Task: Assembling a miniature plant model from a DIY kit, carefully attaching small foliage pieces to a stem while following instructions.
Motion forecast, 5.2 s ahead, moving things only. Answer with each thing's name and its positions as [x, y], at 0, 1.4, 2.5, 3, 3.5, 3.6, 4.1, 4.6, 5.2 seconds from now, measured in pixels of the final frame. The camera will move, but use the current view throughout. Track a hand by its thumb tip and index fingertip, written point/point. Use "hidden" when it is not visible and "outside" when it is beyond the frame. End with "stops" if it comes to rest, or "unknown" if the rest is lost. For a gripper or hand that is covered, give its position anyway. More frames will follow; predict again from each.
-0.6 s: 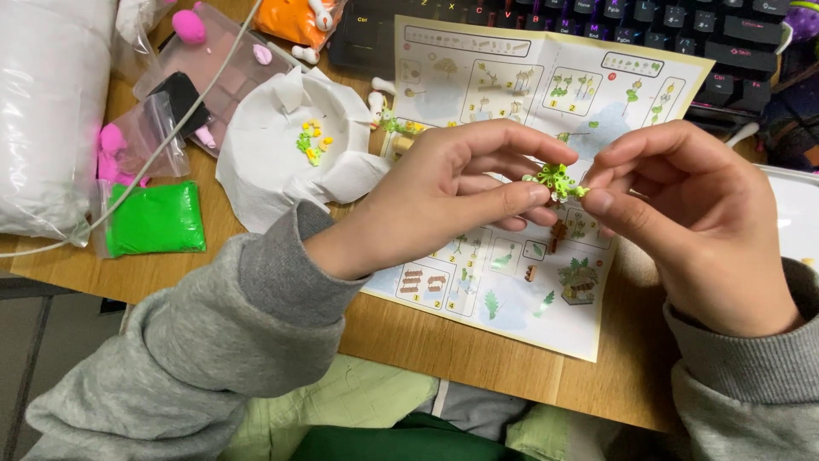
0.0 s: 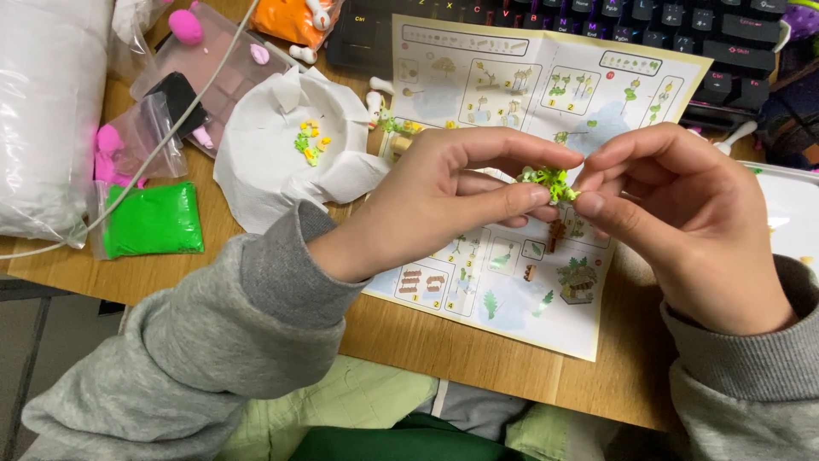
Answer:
left hand: [545, 197]/[577, 161] [551, 216]/[577, 165] [554, 213]/[579, 174] [552, 206]/[583, 167] [549, 202]/[581, 172] [549, 204]/[579, 173] [555, 203]/[588, 176] [556, 208]/[586, 177] [555, 207]/[580, 177]
right hand: [582, 204]/[596, 166] [587, 197]/[601, 166] [585, 200]/[612, 175] [584, 201]/[607, 176] [583, 201]/[604, 175] [583, 198]/[603, 175] [579, 207]/[604, 180] [581, 204]/[606, 182] [578, 206]/[611, 184]

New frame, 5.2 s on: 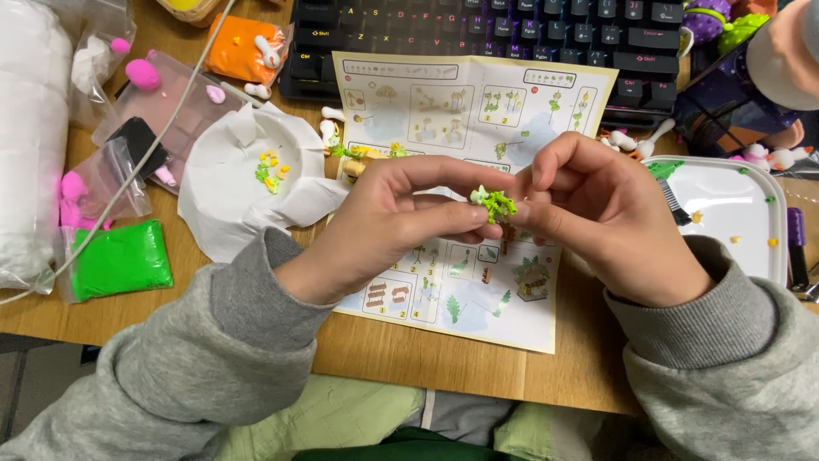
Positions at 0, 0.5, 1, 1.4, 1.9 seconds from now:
left hand: [488, 215]/[511, 186] [489, 225]/[490, 198] [490, 238]/[499, 206] [487, 227]/[502, 191] [496, 231]/[508, 197]
right hand: [516, 211]/[541, 189] [515, 213]/[553, 197] [521, 226]/[564, 219] [518, 217]/[564, 208] [517, 212]/[565, 199]

